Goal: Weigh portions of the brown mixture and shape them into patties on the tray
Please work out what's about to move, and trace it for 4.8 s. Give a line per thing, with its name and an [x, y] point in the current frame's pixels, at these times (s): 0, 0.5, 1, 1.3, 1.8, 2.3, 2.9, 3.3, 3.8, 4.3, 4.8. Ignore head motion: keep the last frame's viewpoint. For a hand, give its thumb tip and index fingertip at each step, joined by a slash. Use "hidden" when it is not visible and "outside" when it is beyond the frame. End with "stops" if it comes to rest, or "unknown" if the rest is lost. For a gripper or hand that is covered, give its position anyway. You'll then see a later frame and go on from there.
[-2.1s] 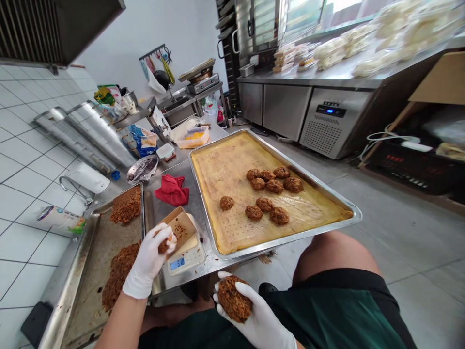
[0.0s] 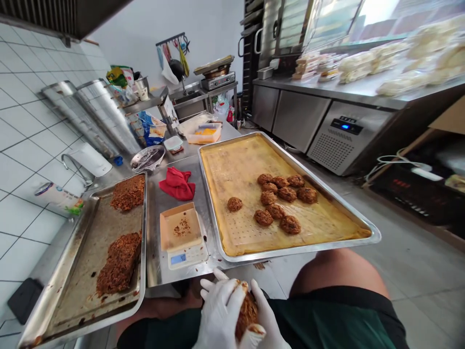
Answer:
large lump of brown mixture: [246, 312] [234, 311] [235, 303] [233, 300] [234, 303] [244, 316] [238, 303] [229, 304] [234, 307] [236, 308] [234, 313]
brown mixture patty: hidden hidden hidden hidden hidden [185, 275] [179, 226] stops
left hand: [249, 320]/[238, 282] [233, 310]/[238, 301] [228, 295]/[233, 283] [228, 285]/[228, 279] [221, 283]/[223, 277] [202, 262]/[198, 276] [183, 257]/[187, 252] [215, 301]/[223, 289] [218, 305]/[228, 301] [217, 302]/[226, 301] [209, 295]/[215, 294]
right hand: [247, 276]/[221, 276] [229, 281]/[227, 294] [232, 285]/[224, 282] [236, 284]/[227, 278] [232, 295]/[226, 285] [237, 308]/[233, 296] [238, 292]/[230, 277] [231, 288]/[218, 275] [227, 299]/[224, 293] [227, 301]/[227, 298] [226, 311]/[224, 306]

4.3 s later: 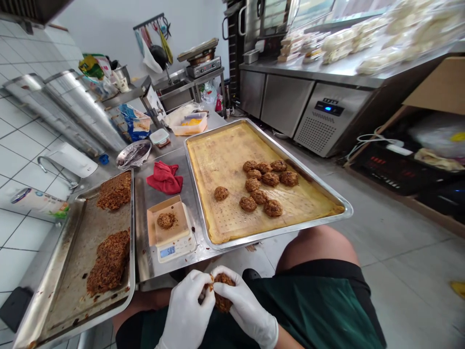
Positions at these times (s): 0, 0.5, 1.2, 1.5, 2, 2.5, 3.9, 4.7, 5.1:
large lump of brown mixture: [223, 292] [222, 296] [224, 289] [223, 291] [221, 294] [220, 294] [223, 291] [227, 288] [233, 293]
brown mixture patty: [166, 220] [166, 220] [166, 220] [166, 220] [166, 220] [166, 220] [176, 251] [222, 188] [242, 173]
left hand: [205, 288]/[213, 286] [195, 283]/[201, 281] [157, 219]/[166, 219] [141, 244]/[149, 243] [205, 298]/[213, 286] [168, 230]/[172, 224] [182, 224]/[181, 241] [241, 179]/[237, 178] [211, 209]/[217, 203]
right hand: [213, 286]/[214, 283] [214, 295]/[212, 290] [217, 283]/[216, 280] [218, 282]/[213, 273] [215, 288]/[209, 276] [215, 288]/[209, 278] [219, 283]/[213, 275] [225, 286]/[216, 275] [238, 267]/[220, 263]

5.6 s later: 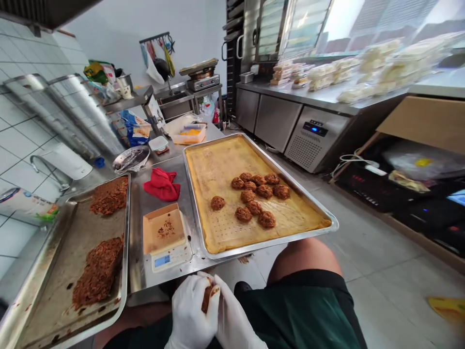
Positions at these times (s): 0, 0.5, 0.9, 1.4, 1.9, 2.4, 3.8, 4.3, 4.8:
large lump of brown mixture: [209, 297] [209, 304] [209, 293] [215, 305] [214, 302] stops
brown mixture patty: hidden hidden hidden [194, 292] [163, 227] [164, 229] [167, 227] [164, 230] [165, 231]
left hand: [212, 291]/[214, 285] [207, 291]/[208, 304] [203, 285]/[206, 272] [202, 278]/[200, 290] [168, 227]/[168, 220] [197, 286]/[200, 273] [162, 228]/[166, 227] [158, 232]/[166, 223] [159, 232]/[161, 233]
right hand: [214, 277]/[202, 276] [205, 282]/[198, 278] [210, 281]/[204, 277] [208, 291]/[202, 291] [209, 287]/[206, 287] [216, 279]/[206, 272] [208, 290]/[201, 281] stops

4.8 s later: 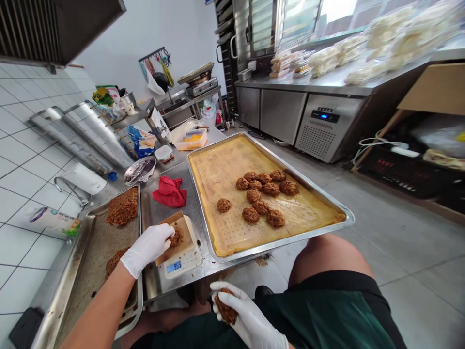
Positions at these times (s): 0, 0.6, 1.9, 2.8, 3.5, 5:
brown mixture patty: [174, 238] [169, 235] [169, 235] [169, 235] [169, 235] [160, 230]
left hand: [168, 240]/[170, 241] [180, 260]/[187, 255] [212, 301]/[218, 298] [165, 249]/[165, 243] [147, 230]/[153, 227] [163, 224]/[172, 222]
right hand: [220, 296]/[214, 286] [224, 293]/[214, 284] [219, 291]/[216, 294] [222, 296]/[220, 299] [223, 294]/[217, 289] [222, 295]/[220, 294]

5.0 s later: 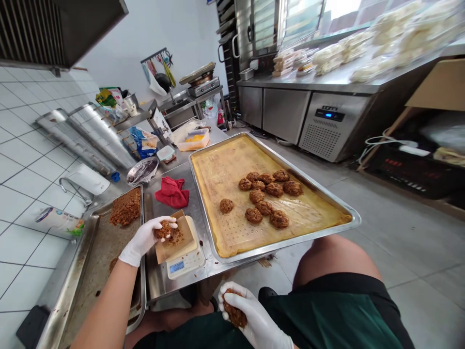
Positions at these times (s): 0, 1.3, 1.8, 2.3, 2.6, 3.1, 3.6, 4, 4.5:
large lump of brown mixture: [235, 308] [236, 309] [238, 313] [240, 304] [230, 306] [220, 316] [217, 311] [221, 305] [219, 299]
brown mixture patty: [163, 230] [192, 269] [205, 265] [239, 224] stops
brown mixture patty: hidden hidden hidden hidden hidden hidden hidden [207, 302] [167, 247]
left hand: [166, 224]/[175, 222] [191, 247]/[202, 257] [213, 244]/[219, 241] [219, 223]/[219, 210] [233, 314]/[225, 285] [224, 311]/[215, 284] [221, 303]/[220, 295] [213, 289]/[212, 303] [173, 243]/[170, 239]
right hand: [225, 296]/[223, 295] [226, 296]/[225, 295] [228, 300]/[225, 297] [242, 277]/[226, 283] [238, 280]/[218, 279] [214, 298]/[207, 295] [211, 306]/[214, 309] [215, 298]/[211, 296] [224, 293]/[216, 283]

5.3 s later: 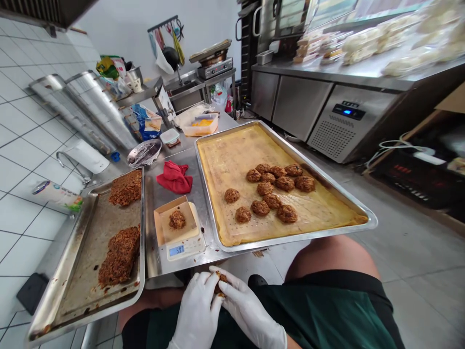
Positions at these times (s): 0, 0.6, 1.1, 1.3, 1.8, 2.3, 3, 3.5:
large lump of brown mixture: [222, 285] [222, 286] [223, 287] [223, 289] [229, 290] [230, 292] stops
left hand: [215, 292]/[222, 277] [190, 254]/[196, 255] [216, 290]/[225, 286] [214, 290]/[222, 291] [215, 289]/[221, 294] [173, 221]/[177, 219] [159, 217]/[160, 213] [186, 222]/[185, 211]
right hand: [221, 280]/[213, 268] [223, 279]/[216, 269] [225, 282]/[215, 268] [221, 285]/[212, 272] [220, 284]/[219, 284] [220, 287]/[220, 288] [224, 296]/[220, 288] [228, 277]/[224, 283]

